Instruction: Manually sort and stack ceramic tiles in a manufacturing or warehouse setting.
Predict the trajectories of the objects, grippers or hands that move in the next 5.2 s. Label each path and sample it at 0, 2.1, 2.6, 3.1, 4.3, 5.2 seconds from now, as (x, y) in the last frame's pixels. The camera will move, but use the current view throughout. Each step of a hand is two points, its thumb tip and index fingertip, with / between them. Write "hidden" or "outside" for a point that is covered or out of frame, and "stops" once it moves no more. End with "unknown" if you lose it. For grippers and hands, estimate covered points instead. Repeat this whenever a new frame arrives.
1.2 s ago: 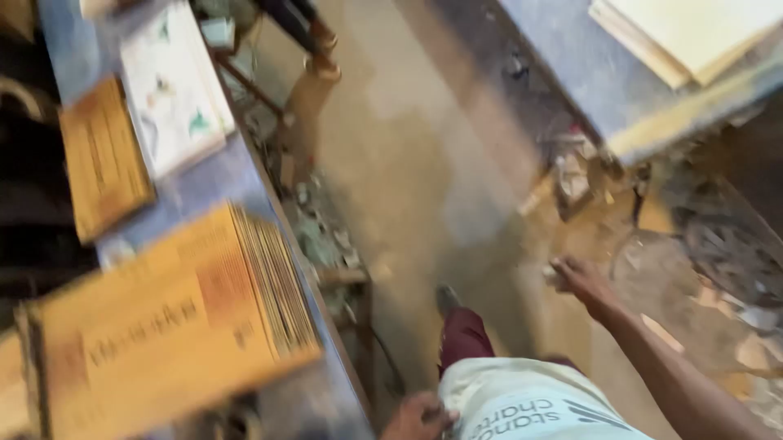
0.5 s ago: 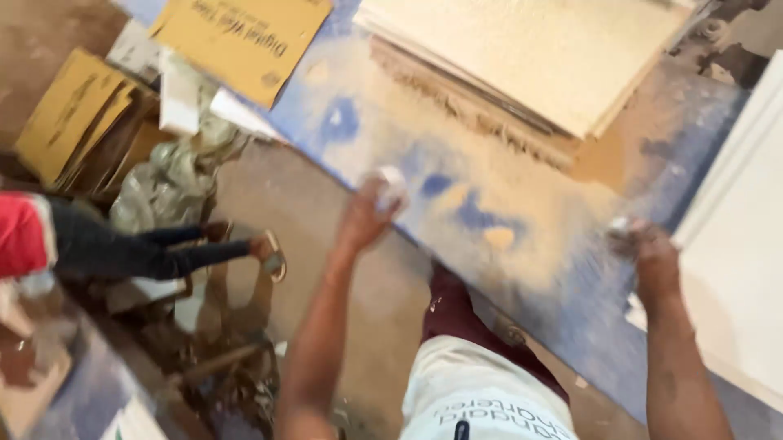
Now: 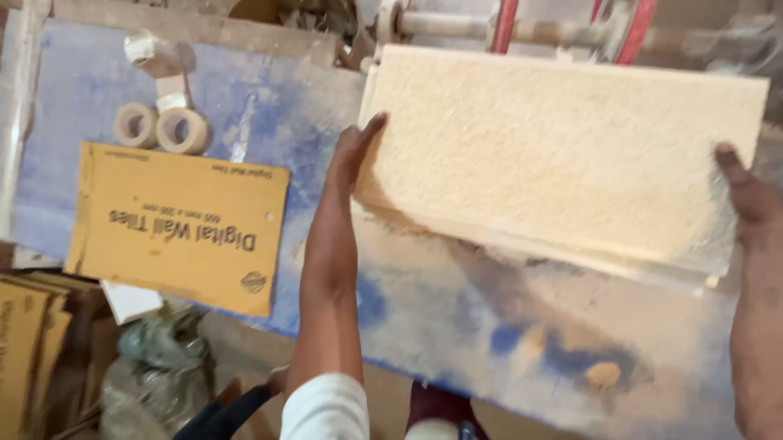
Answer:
stack of beige textured tiles: (557, 165) outside outside outside outside outside
left hand: (381, 117)/(375, 127) (770, 284)/(708, 270) outside outside outside outside

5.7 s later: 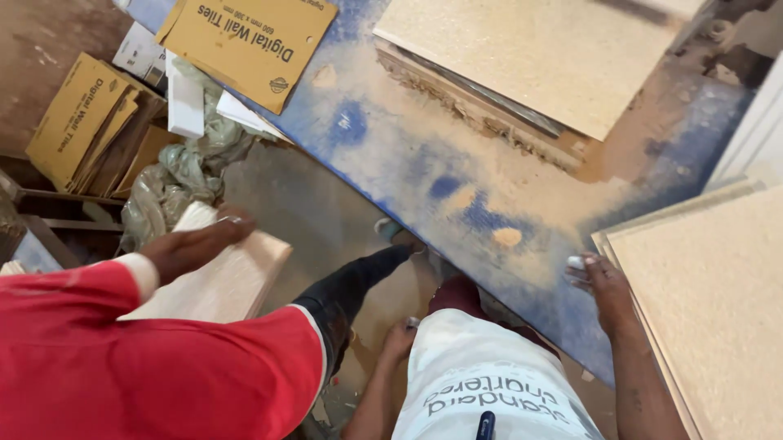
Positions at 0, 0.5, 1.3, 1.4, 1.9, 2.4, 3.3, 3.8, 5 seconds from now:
stack of beige textured tiles: (520, 55) (520, 55) (522, 43) (517, 41) (521, 32) (541, 32) (496, 244) (780, 324) (776, 317)
left hand: (420, 326)/(418, 323) (382, 154)/(375, 161) (415, 17)/(408, 32) outside/(404, 23) outside/(410, 22) outside/(416, 13) (348, 171)/(352, 176) (512, 304)/(518, 310) (538, 302)/(516, 306)
right hand: (590, 261)/(580, 256) (648, 145)/(649, 142) (670, 96)/(663, 101) (675, 80)/(656, 78) (664, 87)/(655, 96) (669, 65)/(668, 84) (622, 273)/(627, 282) outside (709, 301)/(752, 301)

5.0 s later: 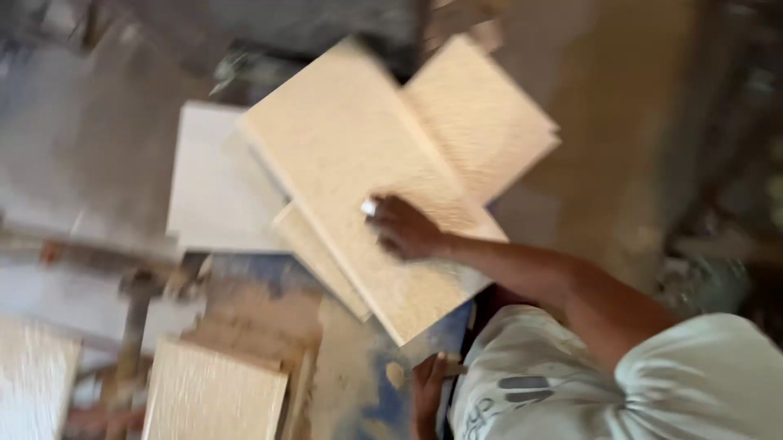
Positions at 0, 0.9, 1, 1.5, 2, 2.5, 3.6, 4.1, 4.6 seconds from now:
left hand: (442, 356)/(455, 364) (452, 396)/(448, 391) (456, 385)/(444, 384) (474, 414)/(476, 414) (482, 394)/(483, 392) outside outside outside outside
right hand: (382, 241)/(370, 220) (402, 245)/(392, 228) (402, 242)/(391, 225) (396, 246)/(379, 230) (383, 244)/(367, 229) (383, 233)/(371, 222) (229, 276)/(252, 266) (220, 298)/(226, 291) (204, 297)/(215, 298)

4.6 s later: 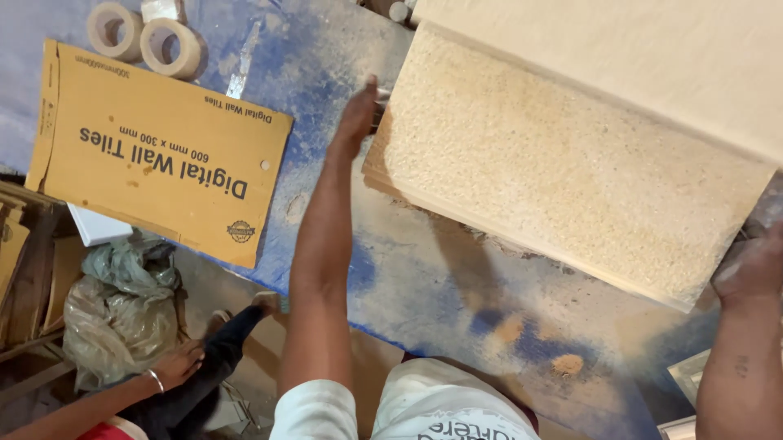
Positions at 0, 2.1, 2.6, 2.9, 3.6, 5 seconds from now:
stack of beige textured tiles: (569, 169) outside outside outside stops
left hand: (372, 75)/(384, 95) outside/(740, 246) outside outside/(706, 422) outside (493, 427)/(486, 421)
right hand: (779, 212)/(730, 193) outside outside outside outside outside

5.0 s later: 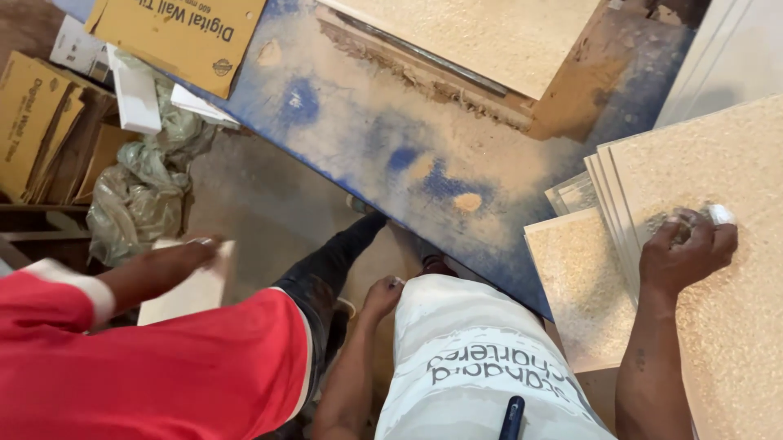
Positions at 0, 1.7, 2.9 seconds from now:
stack of beige textured tiles: (477, 34) (477, 34) (486, 6)
left hand: (402, 283)/(400, 284) (297, 7)/(307, 21) outside
right hand: (675, 235)/(675, 225) (637, 126)/(627, 128) (635, 11)/(627, 12)

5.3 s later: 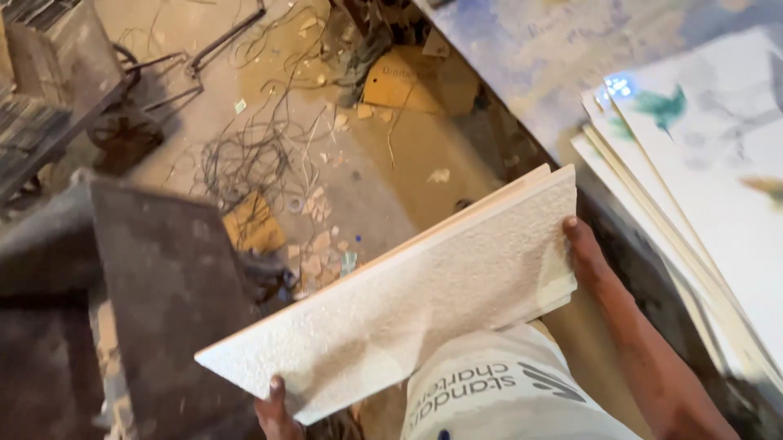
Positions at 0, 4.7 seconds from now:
left hand: (282, 401)/(268, 387) outside
right hand: (572, 222)/(542, 218) outside

